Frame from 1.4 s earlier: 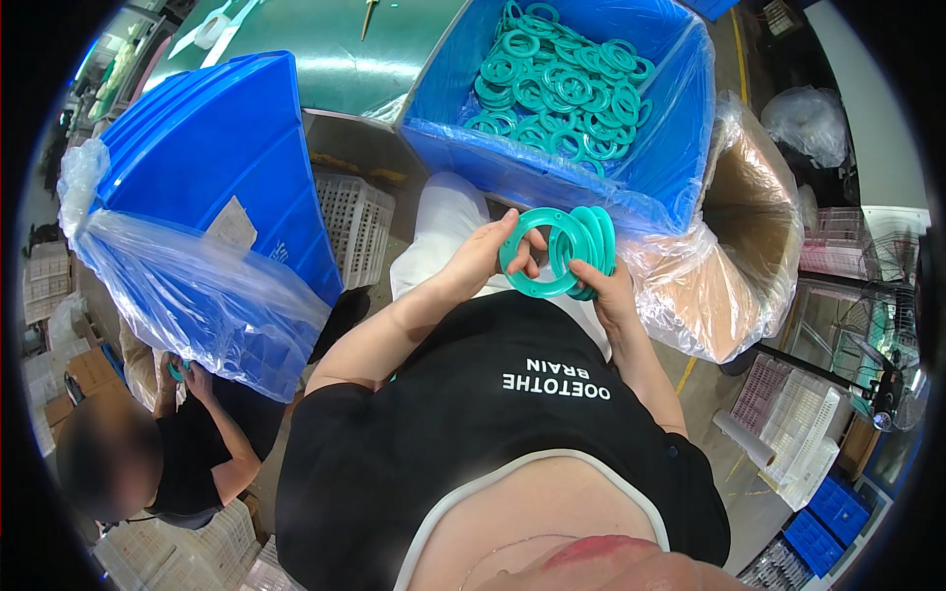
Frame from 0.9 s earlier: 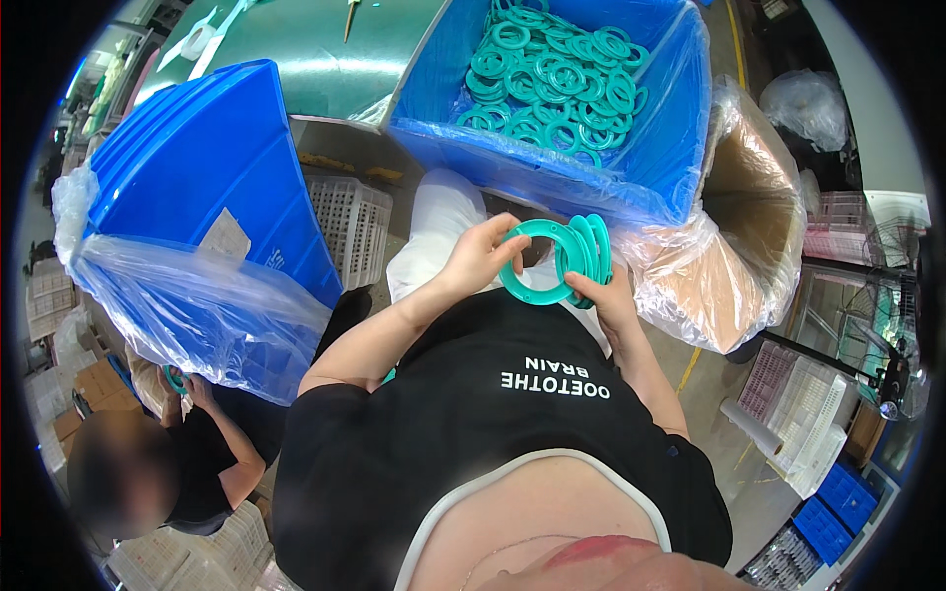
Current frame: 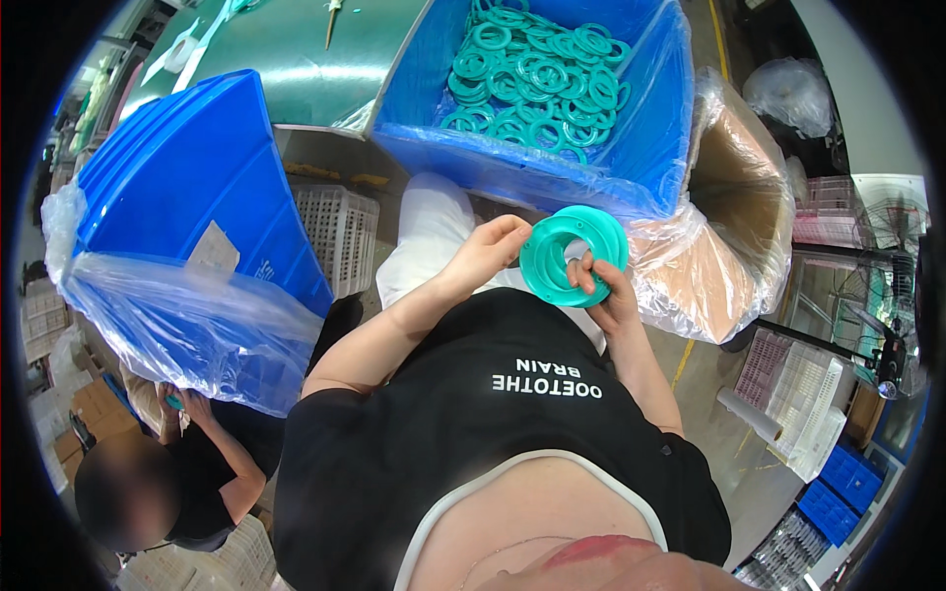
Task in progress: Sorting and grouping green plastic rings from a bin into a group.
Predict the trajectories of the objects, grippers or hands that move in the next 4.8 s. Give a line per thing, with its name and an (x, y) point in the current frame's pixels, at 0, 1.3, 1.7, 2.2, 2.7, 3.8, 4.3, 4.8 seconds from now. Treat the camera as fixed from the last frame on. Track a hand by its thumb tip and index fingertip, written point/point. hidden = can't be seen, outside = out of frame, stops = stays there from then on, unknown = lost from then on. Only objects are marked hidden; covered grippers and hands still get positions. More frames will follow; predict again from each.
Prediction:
small bunch of green plastic rings: (573, 256) (597, 247) (569, 251) (570, 246) (567, 258) (561, 259) (605, 224) (542, 233)
left hand: (526, 229)/(534, 240) (537, 238)/(548, 249) (537, 242)/(546, 261) (530, 241)/(539, 250) (517, 240)/(524, 260) (531, 231)/(529, 254) (500, 226)/(508, 237) (500, 230)/(509, 244)
right hand: (600, 262)/(585, 262) (610, 263)/(589, 263) (556, 286)/(558, 281) (574, 254)/(576, 251) (572, 263)/(573, 260) (548, 298)/(552, 284) (592, 230)/(588, 225) (552, 239)/(553, 237)

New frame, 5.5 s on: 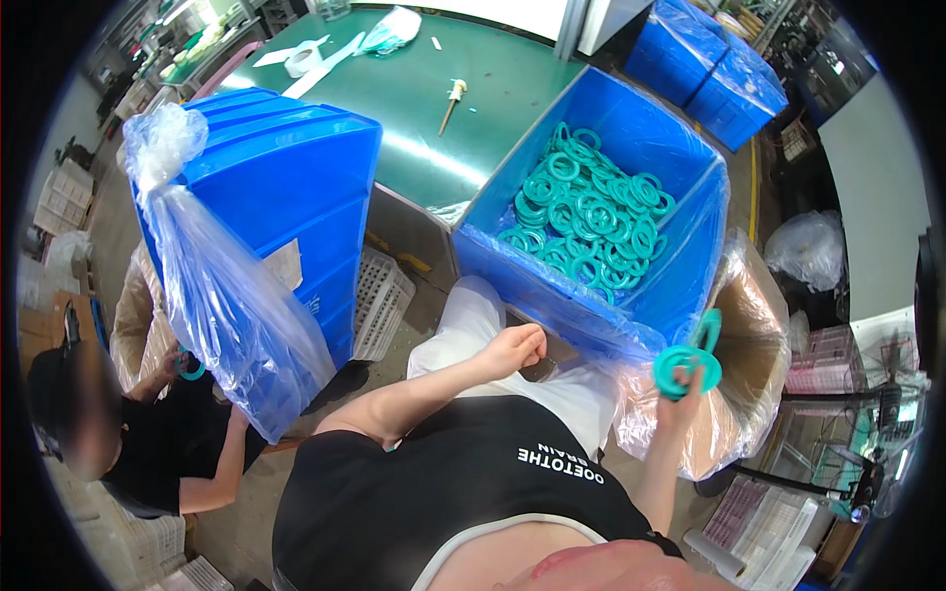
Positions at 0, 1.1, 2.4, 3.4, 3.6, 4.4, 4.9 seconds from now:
small bunch of green plastic rings: (686, 369) (566, 367) (579, 357) (564, 345) (560, 363) (593, 379) (596, 371)
left hand: (543, 336)/(537, 354) (549, 361)/(541, 356) (556, 346)/(558, 356) (531, 333)/(537, 340) (542, 335)/(543, 358) (547, 341)/(547, 345) (554, 350)/(550, 370)
right hand: (687, 368)/(685, 360) (573, 368)/(570, 369) (594, 363)/(590, 354) (575, 354)/(573, 352) (570, 379)/(569, 374) (615, 388)/(612, 379) (628, 379)/(593, 380)

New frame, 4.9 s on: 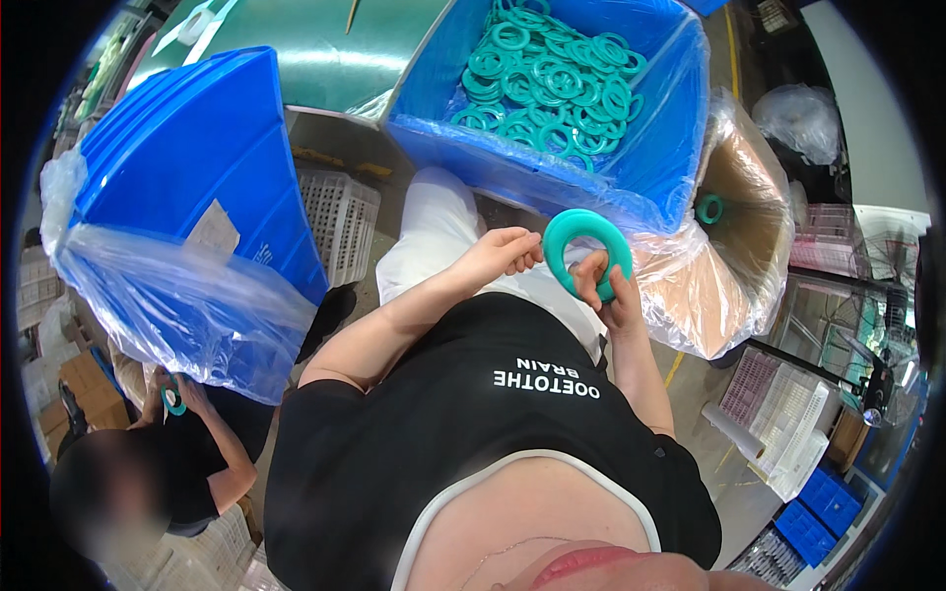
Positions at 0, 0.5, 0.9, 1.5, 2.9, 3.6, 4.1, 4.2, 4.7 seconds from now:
small bunch of green plastic rings: (587, 256) (553, 254) (645, 234) (568, 236) (553, 269) (561, 246) (555, 267) stops
left hand: (535, 237)/(535, 260) (524, 233)/(536, 253) (517, 239)/(529, 244) (535, 255)/(547, 256) (528, 232)/(536, 260) (522, 220)/(536, 245) (528, 230)/(544, 268) (528, 228)/(544, 266) (528, 233)/(515, 234)
right hand: (626, 262)/(585, 266) (531, 300)/(549, 283) (643, 240)/(631, 237) (581, 242)/(575, 245) (551, 304)/(566, 291) (580, 254)/(573, 260) (572, 272)/(566, 279) stops

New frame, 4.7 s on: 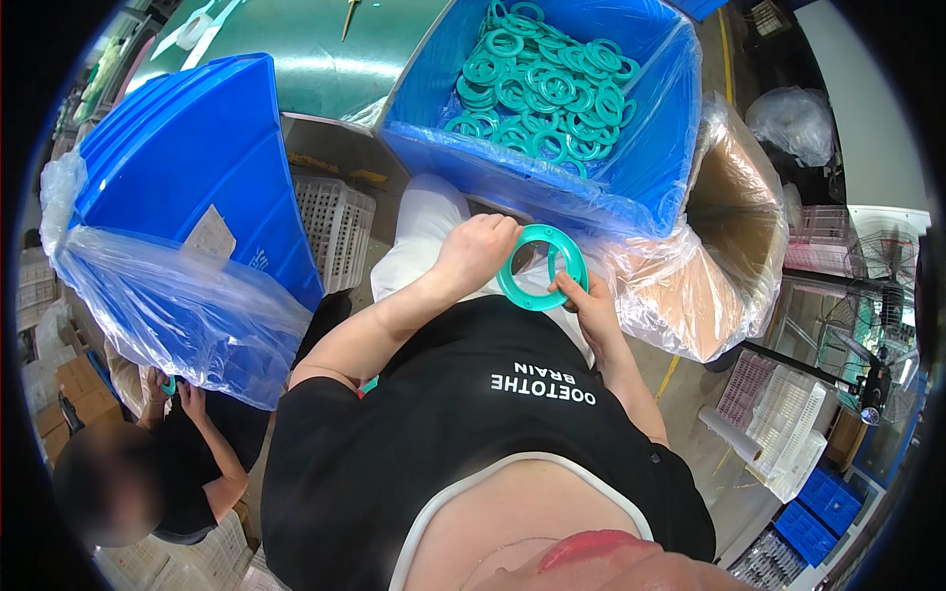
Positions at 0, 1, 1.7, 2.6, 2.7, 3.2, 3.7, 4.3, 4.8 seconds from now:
small bunch of green plastic rings: (542, 267) (558, 287) (757, 261) hidden hidden hidden hidden hidden hidden
left hand: (521, 236)/(508, 238) (539, 257)/(538, 272) (474, 205)/(475, 214) (336, 324)/(340, 327) (344, 305)/(347, 306) (428, 88)/(431, 42) (423, 33)/outside (421, 26)/outside (426, 22)/outside
right hand: (562, 276)/(555, 284) (597, 260)/(579, 300) (755, 284)/(744, 253) (597, 202)/(585, 200) (600, 205)/(587, 203) (608, 156)/(596, 156) (580, 139)/(581, 143) (539, 162)/(554, 154) (545, 166)/(555, 153)

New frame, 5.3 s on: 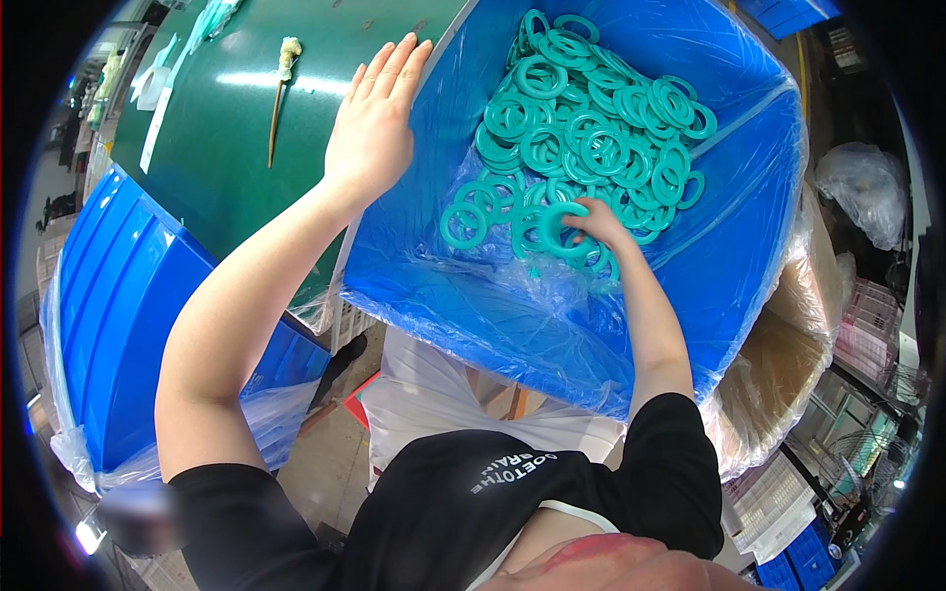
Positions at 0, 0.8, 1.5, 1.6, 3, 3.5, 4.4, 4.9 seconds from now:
large bunch of green plastic rings: (566, 232) (527, 239) (519, 230) (519, 227) (469, 232) (494, 202) (502, 232) (616, 210)
right hand: (575, 226)/(576, 210) (538, 232)/(540, 211) (527, 222)/(531, 204) (530, 217)/(533, 200) (481, 217)/(487, 203) (505, 198)/(512, 179) (513, 219)/(512, 200) (597, 205)/(581, 197)

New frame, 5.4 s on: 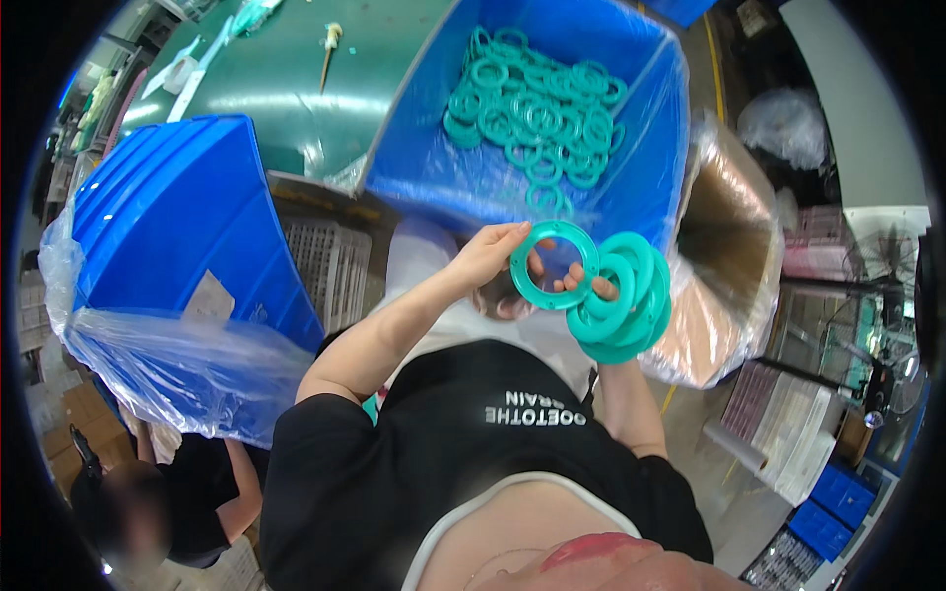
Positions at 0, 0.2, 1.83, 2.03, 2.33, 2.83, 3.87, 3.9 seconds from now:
large bunch of green plastic rings: (610, 293) (586, 317) (519, 320) (516, 321) (518, 318) (565, 297) (565, 359) (567, 357)
left hand: (527, 223)/(546, 244) (503, 265)/(514, 279) unknown
right hand: (601, 279)/(592, 265) (572, 304)/(566, 285) (523, 310)/(528, 294) (521, 311)/(528, 296) (522, 310)/(530, 293) (556, 302)/(560, 288) (563, 351)/(550, 330) (565, 350)/(551, 330)

